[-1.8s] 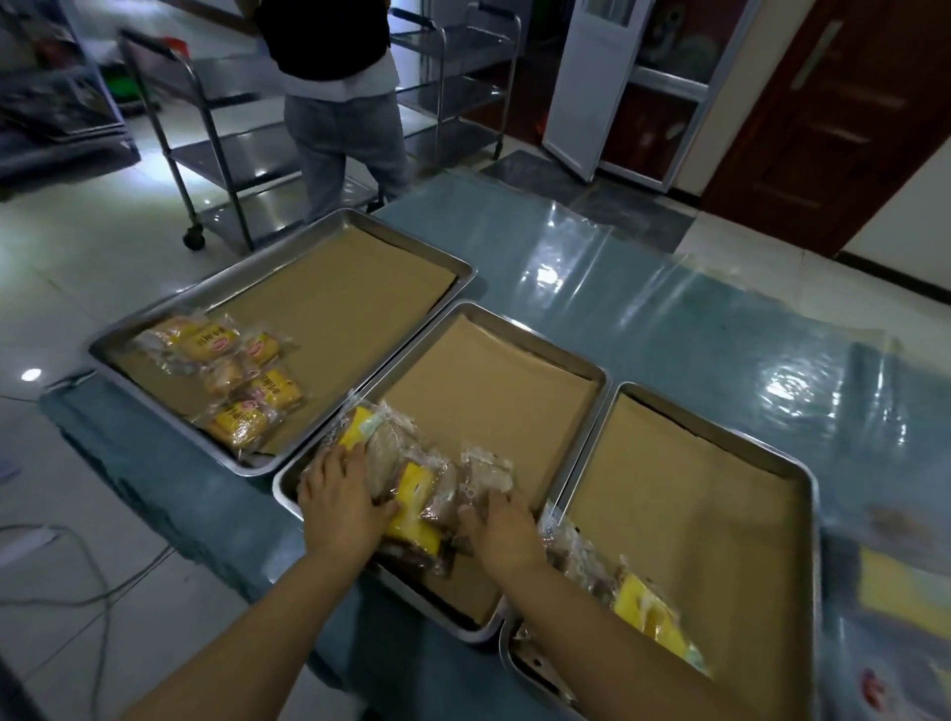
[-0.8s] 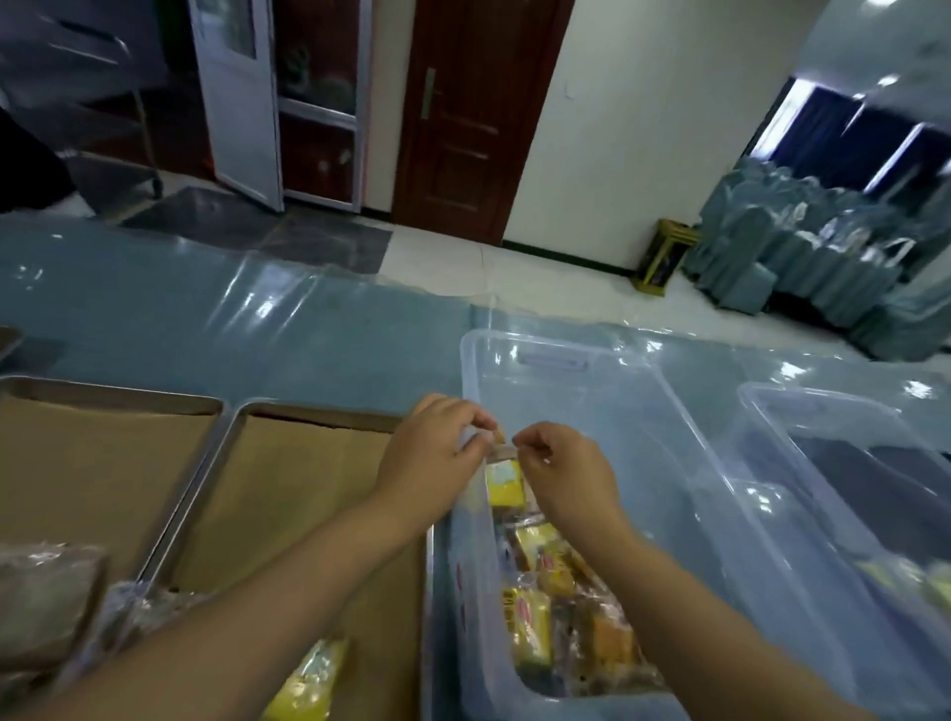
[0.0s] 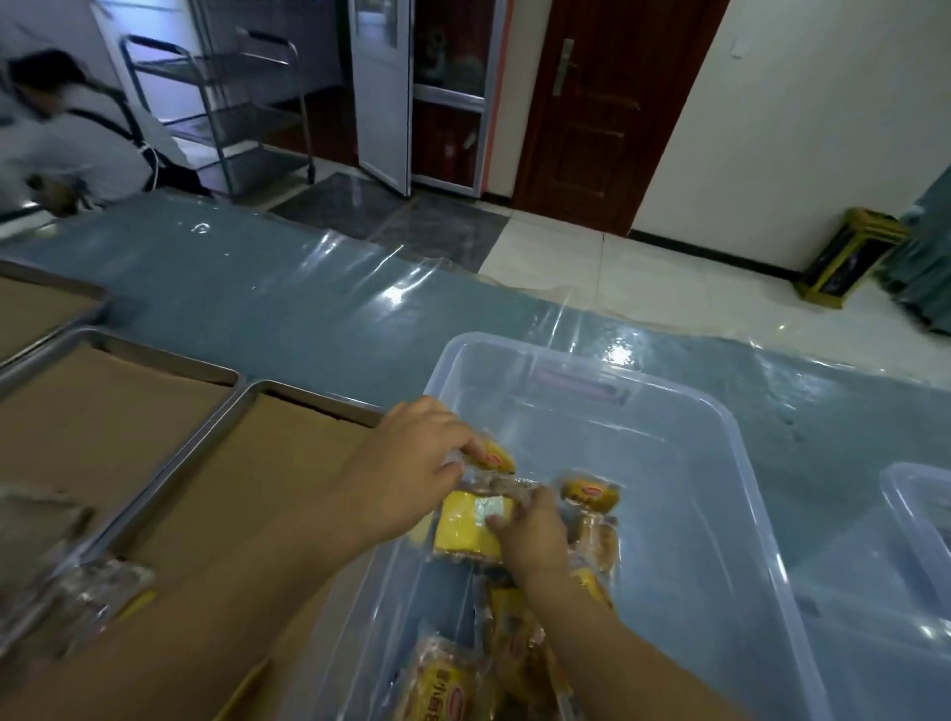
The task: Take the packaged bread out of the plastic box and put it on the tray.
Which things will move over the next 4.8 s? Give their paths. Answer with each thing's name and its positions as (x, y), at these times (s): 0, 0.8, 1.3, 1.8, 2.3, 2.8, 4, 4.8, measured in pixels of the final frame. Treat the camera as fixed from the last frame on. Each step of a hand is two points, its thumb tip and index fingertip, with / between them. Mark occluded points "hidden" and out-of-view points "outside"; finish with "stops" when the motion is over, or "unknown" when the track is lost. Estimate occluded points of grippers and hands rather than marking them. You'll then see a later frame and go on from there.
toast packet with yellow label: (473, 525) (517, 401) (505, 401) (534, 450) (516, 471) (513, 478) (161, 465) (47, 598)
brown toast packet: (508, 488) (513, 517) (501, 523) (523, 502) hidden hidden hidden hidden
square yellow bread packet with red logo: (437, 685) (437, 685) (437, 685) (437, 685) (437, 685) (434, 714) (262, 526) (113, 627)
left hand: (459, 456)/(484, 450) (496, 399)/(482, 386) (494, 400)/(477, 387) (524, 441)/(506, 428) (494, 474)/(506, 432) (479, 494)/(498, 469) (17, 532)/outside outside
right hand: (488, 517)/(515, 505) (538, 498)/(537, 510) (509, 525)/(520, 520) (530, 498)/(531, 469) (527, 547)/(520, 521) outside/(453, 636) (200, 581)/(227, 588) (29, 658)/(98, 628)

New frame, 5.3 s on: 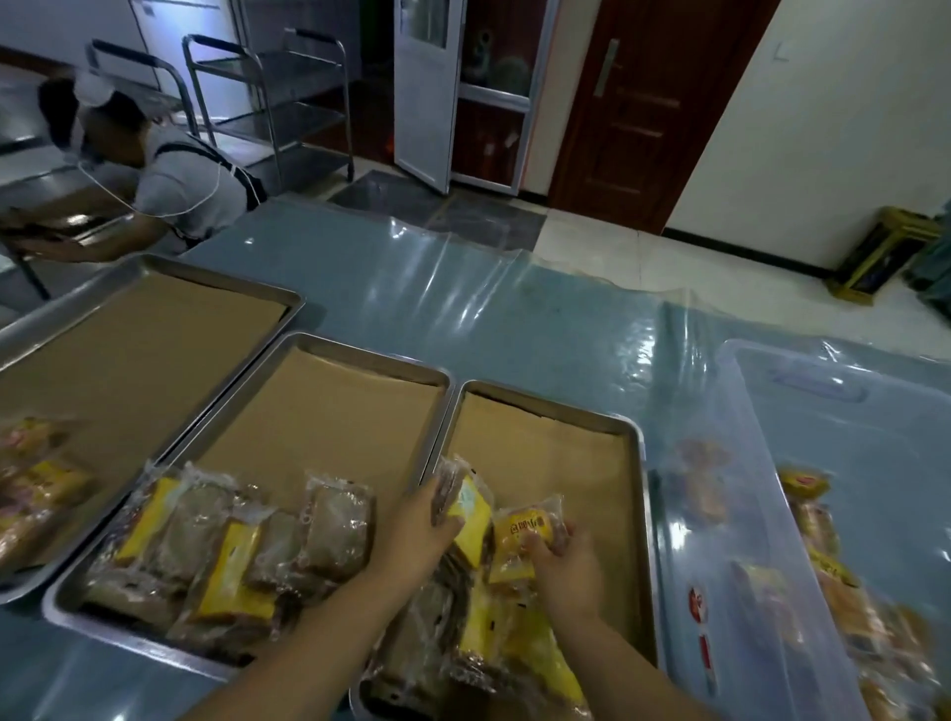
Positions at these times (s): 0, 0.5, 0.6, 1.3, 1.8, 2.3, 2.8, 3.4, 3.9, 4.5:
toast packet with yellow label: hidden hidden hidden hidden hidden (802, 587) (838, 609) (838, 609) (839, 625) (935, 509)
small yellow wrapped bun: (910, 587) (910, 587) (910, 587) (910, 587) (910, 587) (910, 587) (856, 575) (799, 563) (803, 588) (919, 503)
bunch of small wrapped buns: hidden hidden hidden hidden (861, 645) (753, 608) (757, 625) stops
left hand: (462, 516)/(443, 468) (453, 526)/(455, 482) (454, 533)/(458, 489) (612, 573)/(624, 551) (922, 579)/(915, 545) (882, 581)/(888, 550) (866, 538)/(875, 515) (839, 499)/(848, 482) (836, 496)/(848, 480) (868, 521)/(830, 421)
right hand: (528, 533)/(548, 531) (522, 544)/(551, 534) (528, 546)/(561, 529) (648, 581)/(634, 548) (879, 596)/(858, 559) (790, 654)/(758, 597) (793, 581)/(767, 534) (766, 564)/(749, 524) (803, 612)/(775, 565) (844, 534)/(817, 484)

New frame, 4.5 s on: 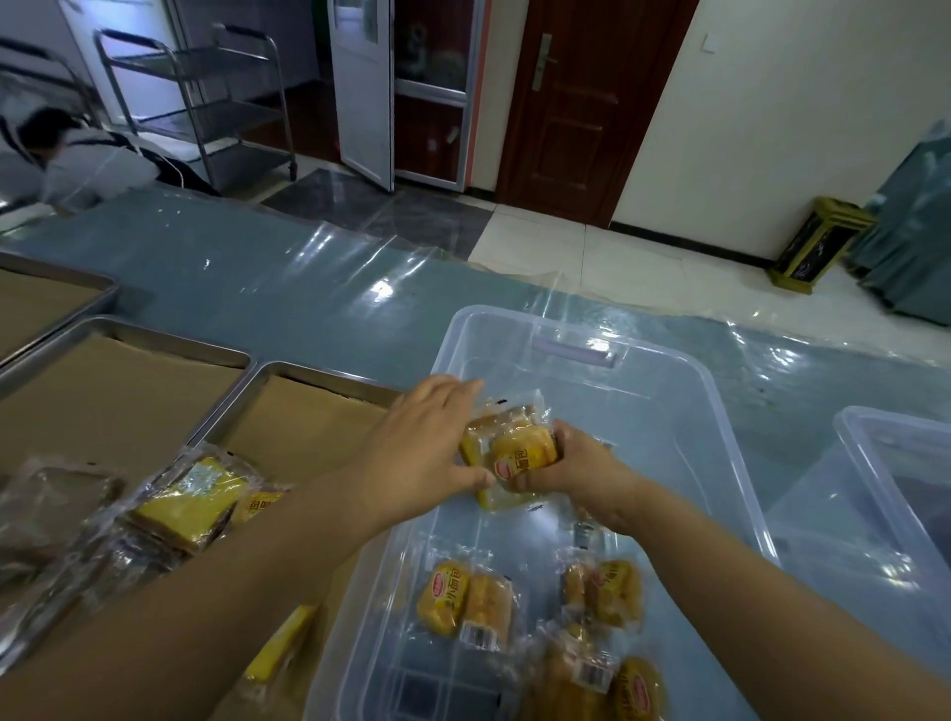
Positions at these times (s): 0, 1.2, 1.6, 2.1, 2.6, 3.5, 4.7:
toast packet with yellow label: (487, 450) (493, 345) (495, 352) (490, 354) (490, 353) (376, 367) outside
small yellow wrapped bun: (522, 450) (498, 379) (499, 383) (498, 383) (498, 385) (437, 367) outside
bunch of small wrapped buns: (467, 602) (467, 602) (467, 602) (464, 608) (471, 613) (513, 490) outside
left hand: (499, 473)/(485, 374) (488, 389)/(478, 360) (486, 392)/(474, 371) (487, 393)/(473, 368) (487, 391)/(474, 366) (429, 383)/(407, 355) outside
right hand: (508, 491)/(512, 444) (479, 479)/(496, 474) (514, 540)/(505, 525) (505, 606)/(424, 568) (507, 623)/(448, 570) (491, 545)/(517, 446) outside

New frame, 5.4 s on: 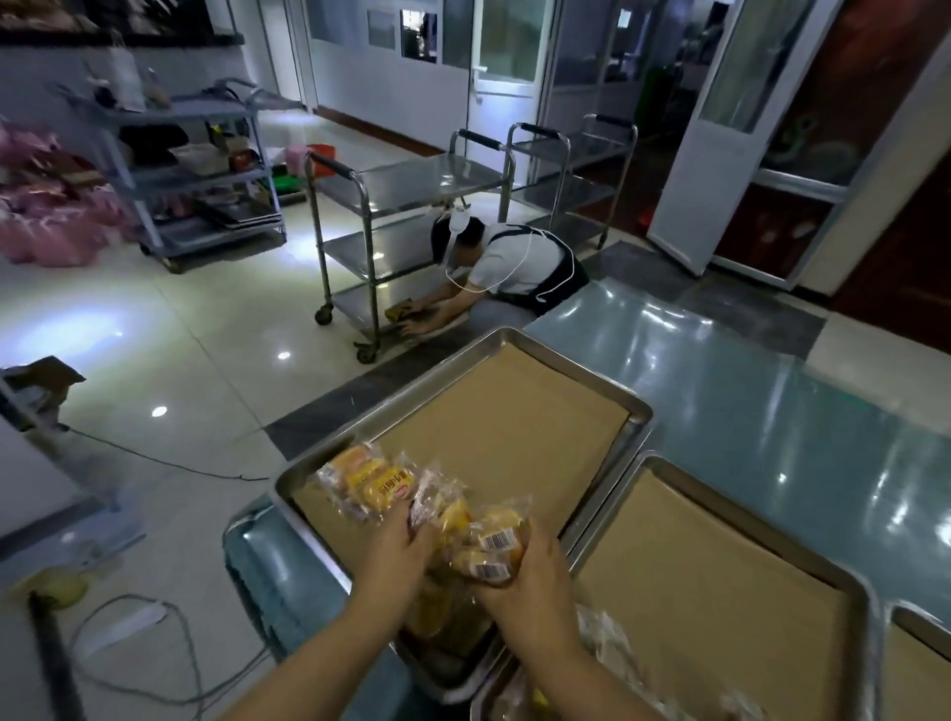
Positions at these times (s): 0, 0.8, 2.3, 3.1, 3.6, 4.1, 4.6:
toast packet with yellow label: (428, 502) (428, 466) (648, 617) (634, 606) stops
small yellow wrapped bun: (452, 516) (472, 484) (472, 484) hidden hidden hidden hidden
bunch of small wrapped buns: (490, 544) (486, 514) (521, 525) hidden hidden hidden hidden
left hand: (432, 521)/(437, 519) (427, 427)/(420, 417) (642, 585)/(664, 574) outside unknown
right hand: (457, 580)/(511, 512) (457, 504)/(527, 475) (683, 641)/(663, 604) outside unknown

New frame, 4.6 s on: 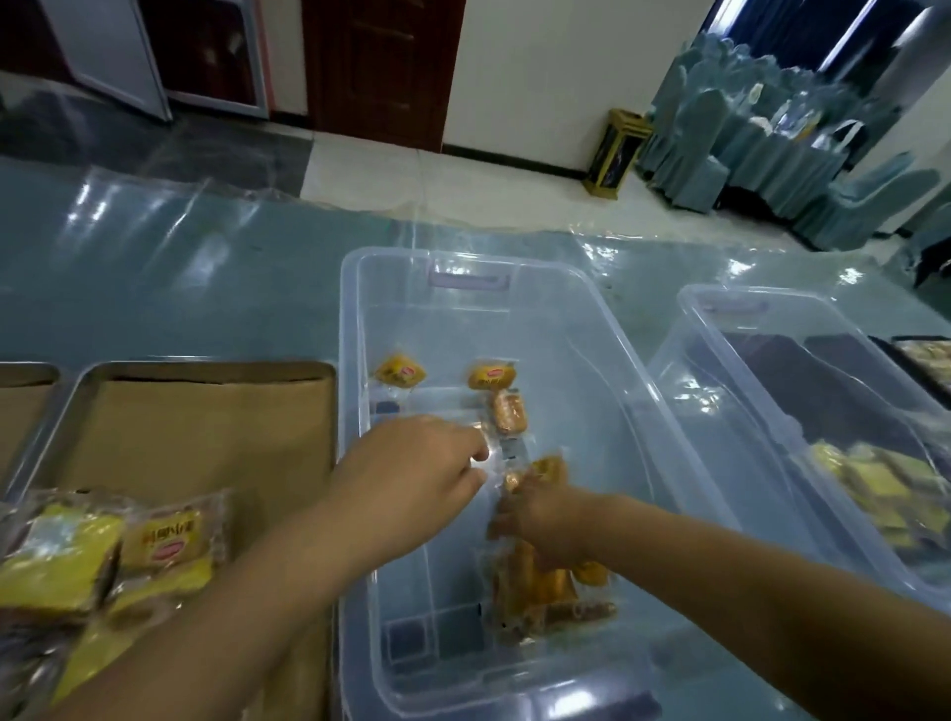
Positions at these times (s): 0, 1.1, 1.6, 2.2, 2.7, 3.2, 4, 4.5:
small orange wrapped bun: (517, 572) (483, 421) (484, 367) (484, 358) (485, 364) (466, 364) hidden hidden
pair of small wrapped buns: (538, 476) (538, 476) (538, 476) (531, 493) (528, 505) (480, 479) hidden hidden
left hand: (486, 458)/(491, 448) (474, 456)/(463, 448) (517, 460)/(527, 424) (543, 478)/(521, 466) (544, 519)/(522, 496) (505, 487)/(480, 456) unknown
right hand: (533, 543)/(487, 522) (493, 425)/(474, 393) (494, 376)/(479, 343) (493, 371)/(479, 338) (492, 374)/(481, 345) (473, 378)/(466, 344) unknown

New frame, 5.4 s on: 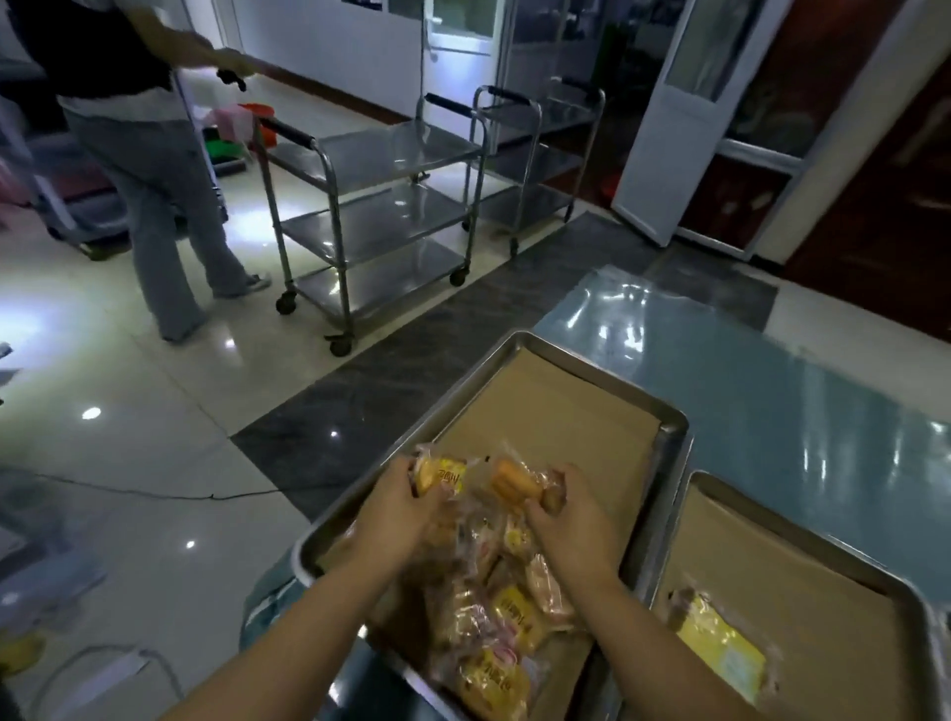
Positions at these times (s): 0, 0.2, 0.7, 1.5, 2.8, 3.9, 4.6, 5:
small orange wrapped bun: (520, 482) (489, 464) (501, 445) (526, 468) hidden hidden hidden hidden
pair of small wrapped buns: (441, 485) (438, 452) (441, 432) (451, 454) hidden hidden hidden hidden
left hand: (452, 484)/(435, 467) (450, 446)/(446, 434) (443, 452)/(441, 409) (617, 567)/(638, 543) unknown
right hand: (524, 498)/(541, 469) (501, 476)/(510, 455) (473, 493)/(482, 466) (637, 614)/(640, 574) unknown

